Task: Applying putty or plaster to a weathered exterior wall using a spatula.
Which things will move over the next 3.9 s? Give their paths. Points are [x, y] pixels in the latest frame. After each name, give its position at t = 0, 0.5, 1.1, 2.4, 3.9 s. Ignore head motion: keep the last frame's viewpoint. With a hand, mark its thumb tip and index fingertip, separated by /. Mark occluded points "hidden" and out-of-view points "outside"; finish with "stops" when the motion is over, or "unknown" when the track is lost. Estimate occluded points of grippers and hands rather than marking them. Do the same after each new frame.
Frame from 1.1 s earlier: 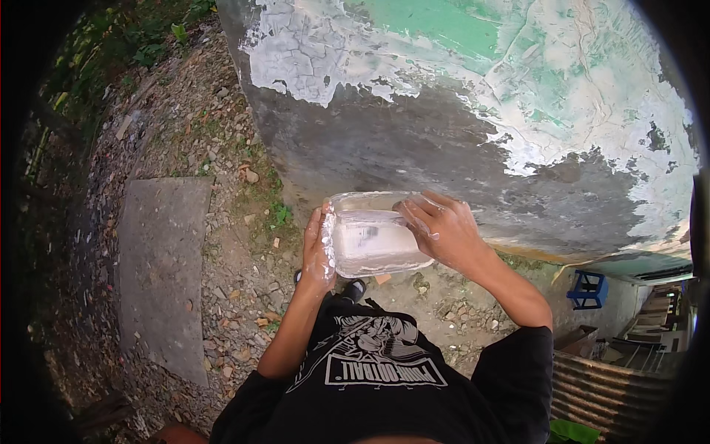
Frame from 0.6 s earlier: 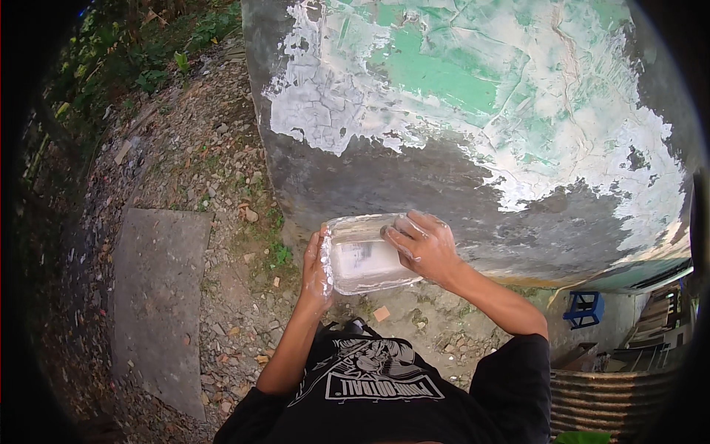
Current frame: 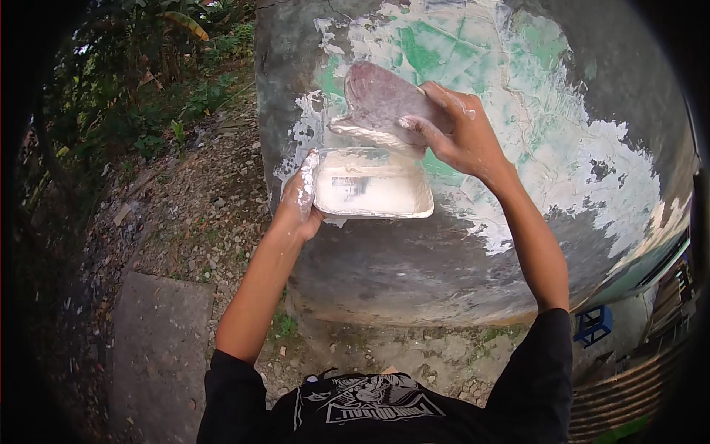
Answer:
rectangular plastic tub of white putty: [372, 184] [370, 157] [372, 173] [377, 196] hidden
pinkish flat putty spatula: [385, 105] [362, 5] [347, 14] outside [431, 18]
left hand: [317, 157]/[334, 159] [313, 129]/[333, 133] [318, 140]/[338, 148] [328, 161]/[349, 167] unknown
right hand: [415, 122]/[421, 94] outside [364, 9]/outside outside [444, 12]/[458, 6]

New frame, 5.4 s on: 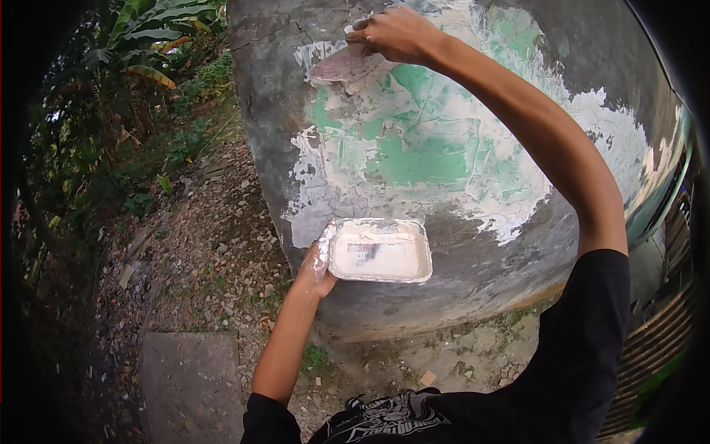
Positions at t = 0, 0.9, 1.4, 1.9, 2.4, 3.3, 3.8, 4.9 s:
rectangular plastic tub of white putty: [379, 251] [379, 249] [384, 250] [376, 254] [377, 263] [439, 343] [499, 353] [606, 336]
pinkish flat putty spatula: [351, 67] [367, 99] [328, 41] [291, 21] [295, 14] [502, 334] [538, 349] [625, 323]
left hand: [331, 225]/[351, 228] [326, 226]/[345, 228] [332, 227]/[349, 226] [323, 232]/[344, 233] [323, 237]/[345, 240] [406, 323]/[413, 323] [487, 332]/[488, 331] [606, 309]/[605, 316]
right hand: [374, 41]/[352, 35] [394, 78]/[372, 72] [346, 22]/[331, 9] [310, 4]/outside [318, 2]/[320, 1] [506, 336]/[505, 331] [542, 356]/[542, 355] [629, 332]/[631, 330]

